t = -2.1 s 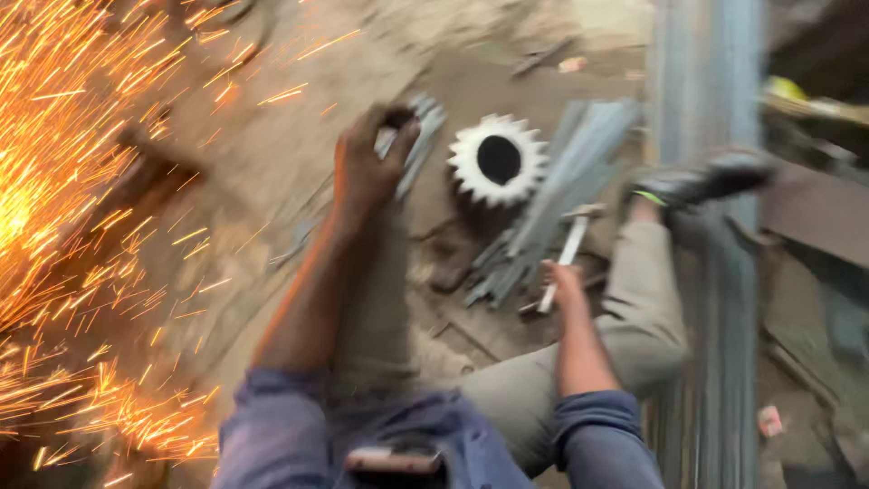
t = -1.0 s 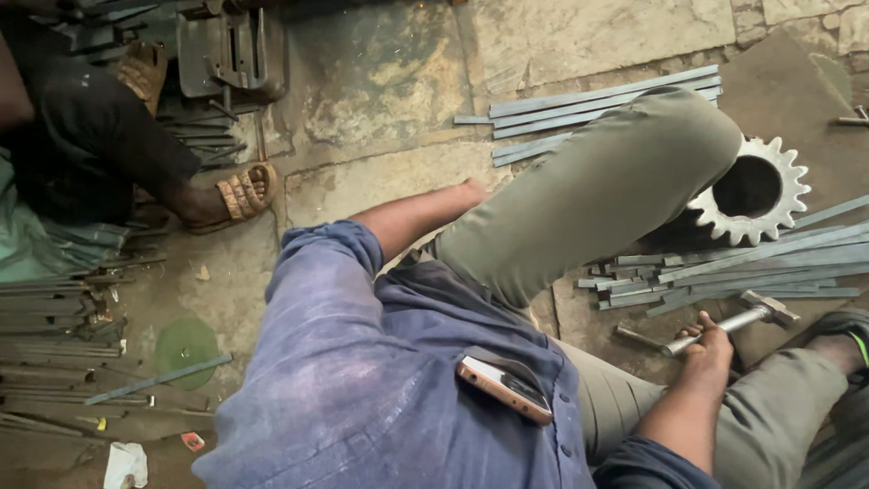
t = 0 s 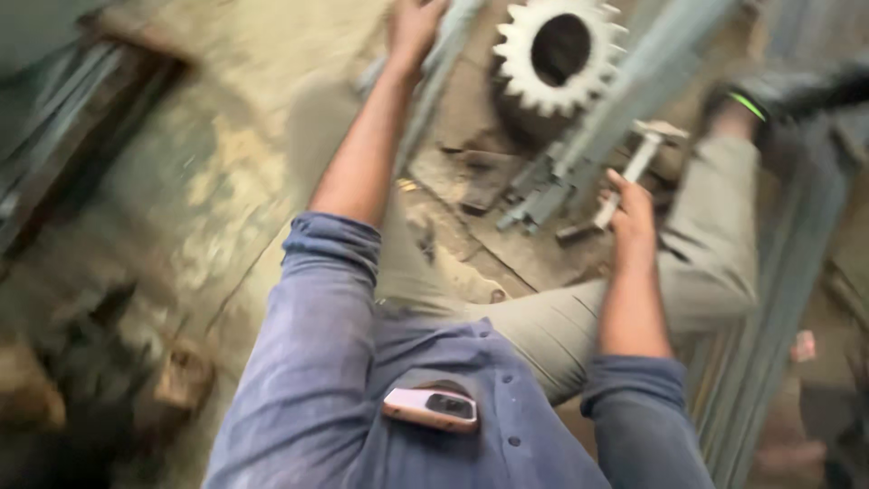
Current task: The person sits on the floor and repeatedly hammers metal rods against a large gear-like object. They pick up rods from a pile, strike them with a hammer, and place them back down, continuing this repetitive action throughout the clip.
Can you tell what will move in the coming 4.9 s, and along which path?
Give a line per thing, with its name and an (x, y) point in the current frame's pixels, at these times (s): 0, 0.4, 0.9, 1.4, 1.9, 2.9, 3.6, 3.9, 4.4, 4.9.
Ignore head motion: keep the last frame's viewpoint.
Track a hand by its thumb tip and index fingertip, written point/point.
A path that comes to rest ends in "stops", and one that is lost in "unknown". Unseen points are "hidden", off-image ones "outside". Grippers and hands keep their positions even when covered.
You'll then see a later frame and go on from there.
metal-handled hammer: (631, 174) (634, 179) (632, 184) (636, 176) (634, 175) (653, 151) (633, 89) (653, 94) (610, 126) (610, 141)
flat gray metal strip: hidden (445, 69) (454, 74) (547, 41) (678, 25) (595, 50) (583, 69) (570, 85) (582, 67) (579, 71)
right hand: (610, 172)/(611, 176) (610, 182)/(610, 187) (607, 183)/(609, 187) (607, 177)/(607, 181) (603, 178)/(605, 182) (644, 168)/(624, 176) (614, 146)/(627, 137) (629, 149)/(639, 134) (598, 164)/(611, 163) (600, 175)/(594, 174)

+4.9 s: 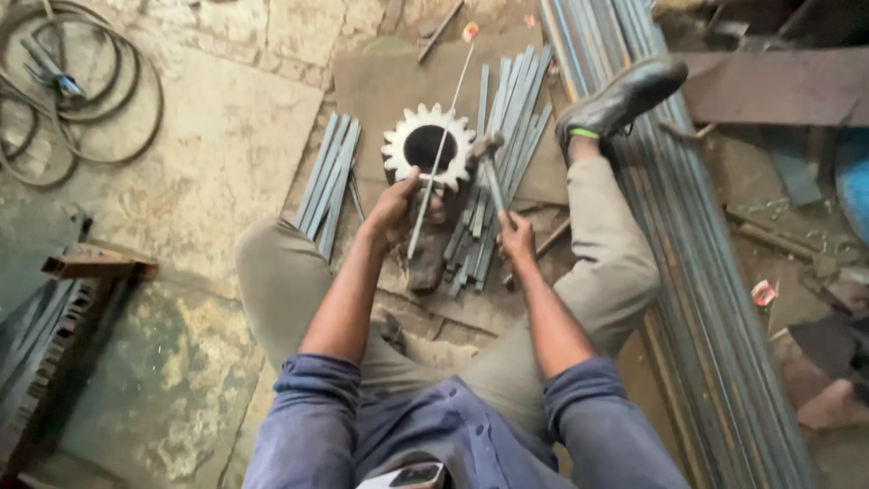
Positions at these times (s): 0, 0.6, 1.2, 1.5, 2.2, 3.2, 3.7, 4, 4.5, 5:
metal-handled hammer: (494, 186) (524, 78) (482, 177) (484, 181) (492, 176) (490, 137) (481, 172) (487, 179) (493, 190) (492, 193)
flat gray metal strip: (441, 149) (439, 194) (434, 154) (443, 102) (443, 137) (441, 190) (440, 171) (449, 113) (457, 100) (458, 103)
left hand: (419, 183)/(433, 193) (429, 264)/(426, 285) (440, 211)/(442, 204) (445, 136)/(463, 140) (442, 175)/(450, 184) (437, 275)/(440, 288) (444, 229)/(448, 228) (454, 149)/(470, 152) (452, 115)/(473, 111) (447, 109)/(475, 116)
right hand: (500, 214)/(498, 215) (514, 124)/(510, 109) (489, 207)/(498, 200) (487, 210)/(496, 201) (503, 202)/(496, 226) (497, 177)/(493, 182) (490, 200)/(488, 215) stops

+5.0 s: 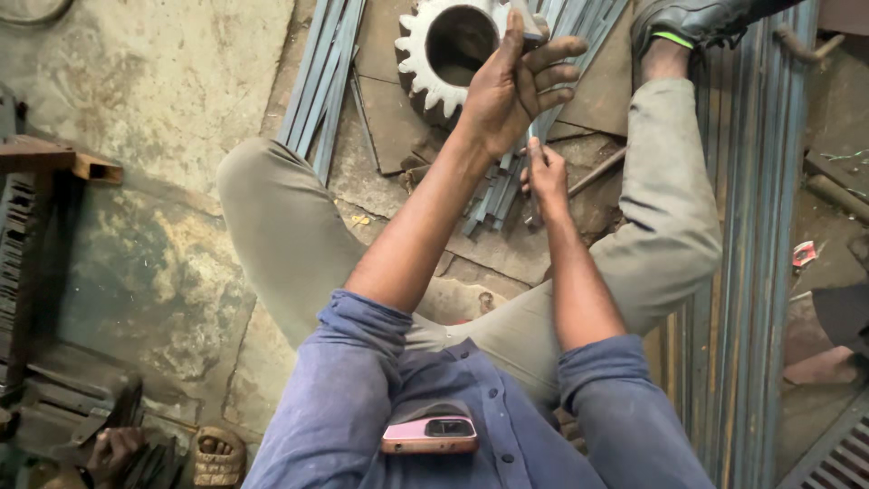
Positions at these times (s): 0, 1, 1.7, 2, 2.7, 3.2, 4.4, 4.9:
metal-handled hammer: (534, 125) (519, 95) (529, 105) (530, 108) (570, 73) (581, 76) (542, 108) (541, 114)
flat gray metal strip: (524, 14) (478, 115) (482, 77) (487, 85) (478, 102) (471, 125) (486, 89) (501, 40)
left hand: (507, 22)/(545, 36) (462, 217)/(461, 227) (452, 191)/(459, 229) (458, 186)/(461, 220) (451, 158)/(465, 173) (440, 192)/(444, 207) (460, 162)/(457, 170) (490, 103)/(508, 95)
right hand: (533, 140)/(522, 154) (534, 138)/(538, 160) (542, 144)/(525, 177) (541, 144)/(526, 178) (564, 142)/(551, 155) (566, 137)/(553, 153) (544, 144)/(542, 177) (541, 147)/(537, 181)

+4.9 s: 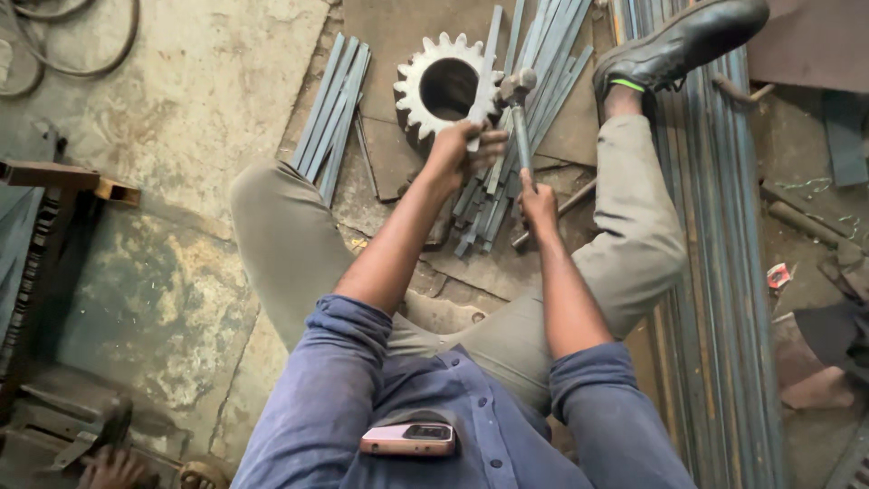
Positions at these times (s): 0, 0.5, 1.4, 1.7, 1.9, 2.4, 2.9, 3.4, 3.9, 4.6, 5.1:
metal-handled hammer: (523, 141) (531, 150) (531, 130) (532, 121) (551, 109) (571, 104) (528, 134) (559, 165) (558, 170) (555, 160) (554, 163)
flat gray metal strip: (486, 75) (518, 45) (491, 91) (477, 93) (476, 108) (467, 151) (464, 170) (510, 121) hidden hidden hidden
flat gray metal strip: hidden hidden hidden hidden hidden hidden hidden hidden hidden (368, 128) (392, 81)
left hand: (478, 126)/(493, 121) (513, 63)/(534, 72) (490, 101)/(500, 108) (448, 168)/(441, 163) (441, 197)/(440, 175) (433, 244)/(427, 224) (430, 268)/(423, 257) (487, 198)/(471, 189) (379, 161)/(358, 161) (353, 199)/(344, 194) (385, 157)/(378, 166)
right hand: (524, 170)/(522, 201) (528, 168)/(525, 198) (534, 167)/(528, 196) (536, 165)/(527, 191) (546, 163)/(536, 179) (565, 151)/(551, 167) (528, 168)/(534, 191) (547, 177)/(544, 198) (534, 195)/(546, 204) (538, 206)/(559, 209) (530, 193)/(542, 199)

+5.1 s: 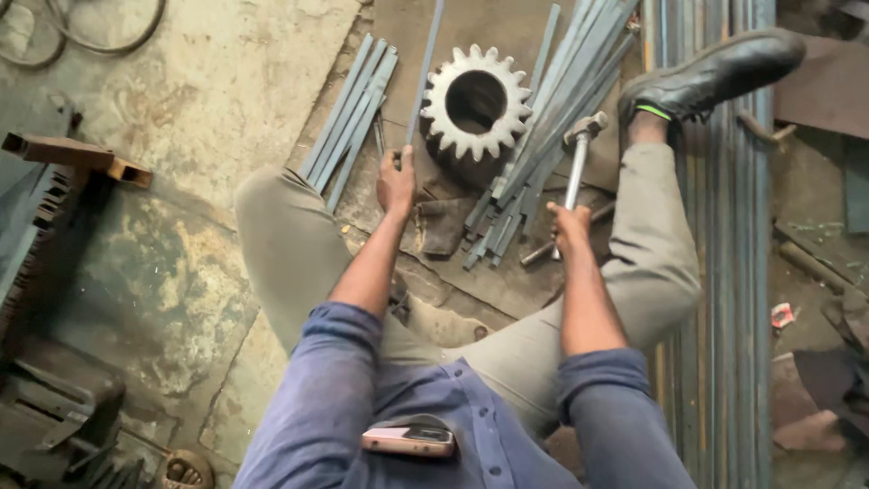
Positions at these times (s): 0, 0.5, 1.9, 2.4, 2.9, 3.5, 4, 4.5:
metal-handled hammer: (576, 174) (613, 93) (626, 72) (537, 107) (537, 150) (541, 163) (540, 154) (572, 121)
flat gray metal strip: (424, 75) (459, 169) (467, 167) (467, 158) (512, 58) (544, 42) (530, 49) (499, 123)
left hand: (409, 151)/(400, 159) (449, 200)/(450, 206) (455, 209)/(457, 212) (457, 199)/(455, 206) (506, 96)/(523, 99) (534, 57)/(558, 61) (513, 55)/(554, 64) (482, 155)/(473, 174)
right hand: (548, 201)/(559, 208) (595, 151)/(578, 168) (606, 118)/(586, 125) (528, 152)/(539, 163) (528, 188)/(543, 195) (531, 182)/(531, 199) (533, 178)/(533, 198) (565, 167)/(552, 184)

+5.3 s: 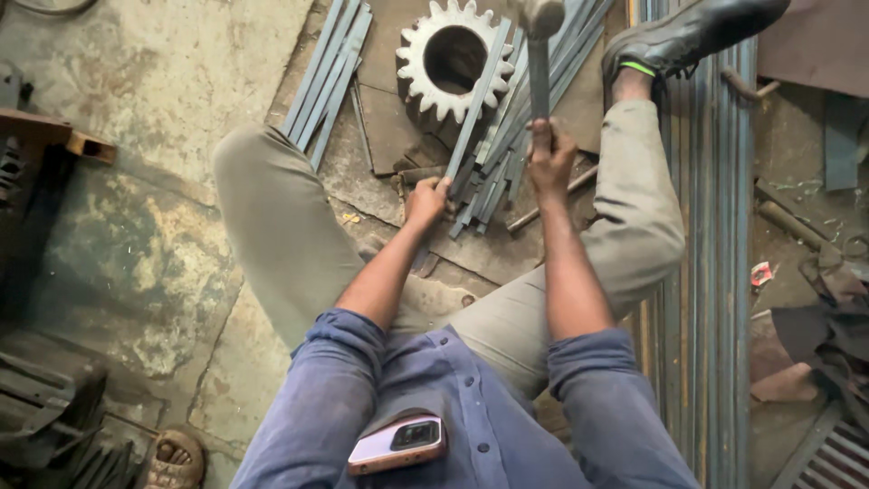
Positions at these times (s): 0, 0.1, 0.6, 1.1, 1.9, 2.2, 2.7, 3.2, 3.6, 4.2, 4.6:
metal-handled hammer: (539, 82) (526, 91) (597, 49) (521, 107) (554, 74) (622, 8) (520, 93) (523, 125) (517, 138) (515, 148) (537, 110)
flat gray metal strip: (464, 136) (464, 141) (459, 157) (463, 136) (467, 106) (474, 116) (468, 102) (505, 13) (524, 6) (535, 16) (481, 66)
left hand: (449, 178)/(451, 190) (449, 183)/(448, 193) (443, 206)/(440, 219) (451, 176)/(449, 189) (455, 178)/(452, 203) (455, 207)/(446, 227) (454, 192)/(448, 206) (500, 44)/(523, 47) (517, 7)/(545, 24) (523, 2)/(548, 40) (471, 114)/(478, 128)
right hand: (538, 126)/(528, 139) (531, 129)/(526, 147) (577, 102)/(556, 100) (522, 140)/(525, 161) (552, 121)/(541, 141) (598, 42)/(580, 52) (507, 148)/(527, 143) (510, 159)/(527, 160) (499, 163)/(515, 177) (498, 176)/(511, 184) (519, 146)/(525, 164)

